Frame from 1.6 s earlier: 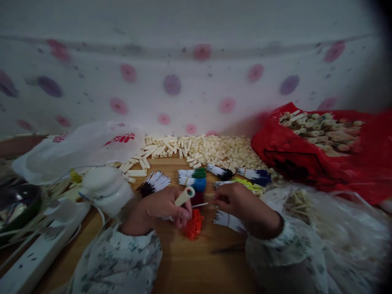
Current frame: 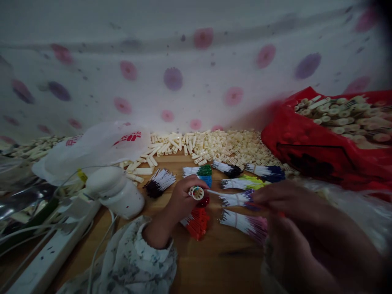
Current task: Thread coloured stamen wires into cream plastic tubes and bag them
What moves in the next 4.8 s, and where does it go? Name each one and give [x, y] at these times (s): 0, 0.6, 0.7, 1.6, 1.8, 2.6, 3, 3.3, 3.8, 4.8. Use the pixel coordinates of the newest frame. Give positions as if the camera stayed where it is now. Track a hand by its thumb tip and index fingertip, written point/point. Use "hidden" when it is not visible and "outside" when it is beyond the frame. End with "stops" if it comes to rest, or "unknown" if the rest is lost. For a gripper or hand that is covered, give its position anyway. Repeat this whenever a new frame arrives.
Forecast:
cream slotted plastic tube: [197, 193] [202, 195] [202, 195] [208, 188] [207, 186] [193, 185] [193, 191] [217, 221] [230, 242] [203, 197]
orange-tipped stamen wire: [244, 203] [218, 202] [215, 198] hidden hidden hidden hidden hidden hidden hidden
left hand: [210, 189]/[207, 193] [212, 194]/[210, 196] [213, 195]/[210, 194] [205, 192]/[206, 180] [205, 189]/[204, 179] [204, 184]/[194, 190] [211, 193]/[206, 196] [227, 215]/[232, 216] [225, 224]/[237, 228] [222, 201]/[220, 204]
right hand: [268, 217]/[264, 211] [227, 212]/[218, 210] [224, 207]/[214, 205] [220, 189]/[218, 191] [219, 190]/[214, 191] [252, 229]/[248, 223] [250, 227]/[245, 223] [250, 228]/[248, 226] [263, 226]/[262, 229] [228, 201]/[228, 195]

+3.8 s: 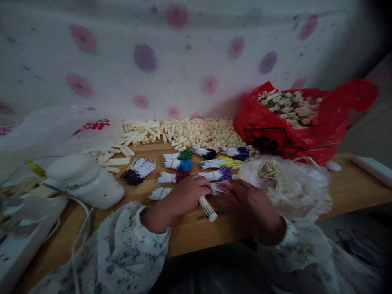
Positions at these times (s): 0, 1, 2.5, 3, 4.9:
cream slotted plastic tube: [208, 208] [183, 175] [196, 178] [200, 176] [205, 179]
pink-tipped stamen wire: hidden [201, 174] [214, 184] [215, 180] hidden
left hand: [203, 196]/[213, 197] [199, 176]/[199, 179] [196, 183]/[203, 170] [198, 181]/[198, 172] [212, 186]/[208, 190]
right hand: [232, 192]/[231, 194] [205, 173]/[204, 170] [210, 181]/[208, 182] [212, 178]/[209, 179] [218, 179]/[216, 184]

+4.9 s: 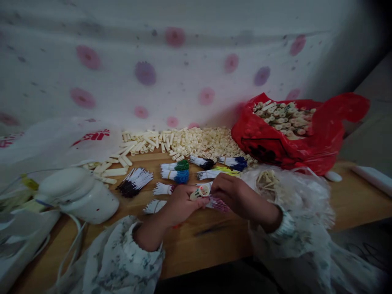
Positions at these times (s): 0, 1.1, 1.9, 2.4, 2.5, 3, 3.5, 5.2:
cream slotted plastic tube: [201, 192] [187, 198] [189, 198] [188, 199] [189, 200] [197, 194] [199, 190] [211, 184]
purple-tipped stamen wire: hidden [240, 214] [206, 213] [204, 211] [201, 210] [206, 198] hidden hidden
left hand: [208, 200]/[204, 204] [199, 192]/[199, 196] [200, 193]/[198, 195] [199, 193]/[198, 195] [199, 194]/[198, 195] [193, 198]/[203, 184] [195, 193]/[198, 188] [201, 185]/[208, 182]
right hand: [214, 193]/[212, 197] [254, 224]/[248, 220] [213, 220]/[210, 222] [213, 218]/[211, 219] [210, 215]/[206, 216] [212, 198]/[206, 198] [212, 194]/[205, 194] [221, 172]/[220, 173]

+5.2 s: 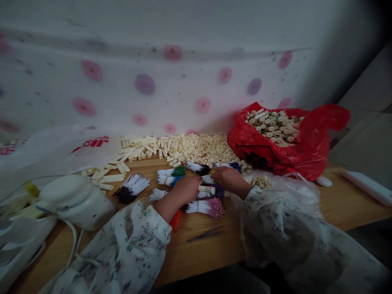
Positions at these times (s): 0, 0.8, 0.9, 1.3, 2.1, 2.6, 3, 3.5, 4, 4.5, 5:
cream slotted plastic tube: [206, 189] [175, 187] [175, 188] [174, 193] [180, 201] [187, 198] [193, 194] [194, 194] [195, 194] [181, 185] [173, 189]
yellow-tipped stamen wire: hidden [195, 187] [195, 188] [196, 199] [184, 208] [194, 201] hidden hidden hidden hidden hidden
left hand: [197, 190]/[203, 188] [192, 191]/[191, 198] [193, 192]/[192, 200] [195, 198]/[194, 206] [190, 196]/[188, 201] [191, 200]/[192, 190] [189, 198]/[196, 188] [189, 198]/[194, 189] [190, 198]/[192, 188] [187, 189]/[186, 191] [186, 186]/[184, 192]
right hand: [216, 178]/[215, 179] [205, 190]/[198, 181] [203, 190]/[197, 183] [197, 199]/[196, 199] [198, 220]/[185, 218] [199, 203]/[193, 205] [204, 198]/[201, 199] [206, 195]/[201, 198] [205, 195]/[202, 200] [228, 173]/[223, 172] [220, 177]/[219, 179]

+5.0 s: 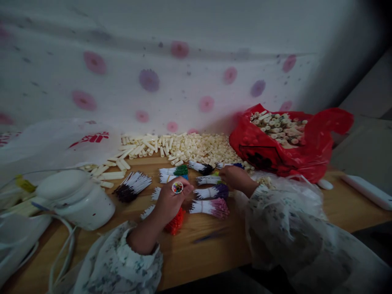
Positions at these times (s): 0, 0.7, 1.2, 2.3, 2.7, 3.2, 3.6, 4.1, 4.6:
cream slotted plastic tube: [178, 188] [179, 189] [181, 191] [188, 192] [185, 192] [185, 197] [185, 194] [185, 200] [196, 195]
black-tipped stamen wire: hidden hidden hidden [204, 181] [201, 187] [200, 192] [217, 189] [198, 211] [206, 197]
left hand: [192, 185]/[189, 191] [193, 185]/[190, 192] [194, 186]/[191, 193] [199, 194]/[198, 200] [200, 194]/[198, 200] [200, 195]/[199, 200] [194, 189]/[196, 191] [191, 192]/[193, 196] [197, 203]/[198, 182]
right hand: [223, 177]/[222, 179] [203, 170]/[205, 167] [204, 170]/[205, 166] [208, 184]/[202, 175] [206, 189]/[199, 183] [205, 192]/[205, 190] [236, 192]/[234, 189] [212, 216]/[208, 222] [211, 200]/[205, 197]

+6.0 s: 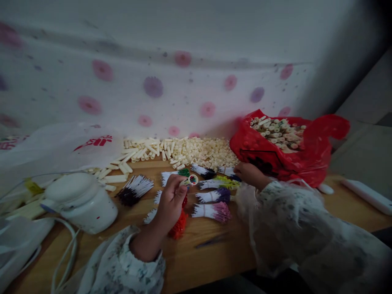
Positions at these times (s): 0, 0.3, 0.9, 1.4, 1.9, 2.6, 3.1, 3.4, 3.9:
cream slotted plastic tube: [190, 181] [191, 185] [193, 188] [185, 194] [192, 201] [184, 198] [188, 200] [189, 197] [189, 201]
dark blue-tipped stamen wire: hidden hidden hidden [224, 184] [205, 201] [205, 197] [207, 199] [235, 207] [209, 218]
left hand: [186, 184]/[189, 183] [187, 188]/[193, 185] [188, 191]/[197, 187] [200, 194]/[197, 193] [208, 205]/[204, 207] [204, 201]/[204, 208] [203, 198]/[203, 204] [198, 195]/[197, 197] [195, 193]/[197, 196]
right hand: [237, 173]/[236, 175] [237, 174]/[236, 174] [239, 171]/[236, 171] [232, 181]/[228, 183] [206, 204]/[206, 192] [211, 198]/[209, 189] [216, 193]/[216, 196] [254, 218]/[250, 210] [220, 234]/[211, 234]

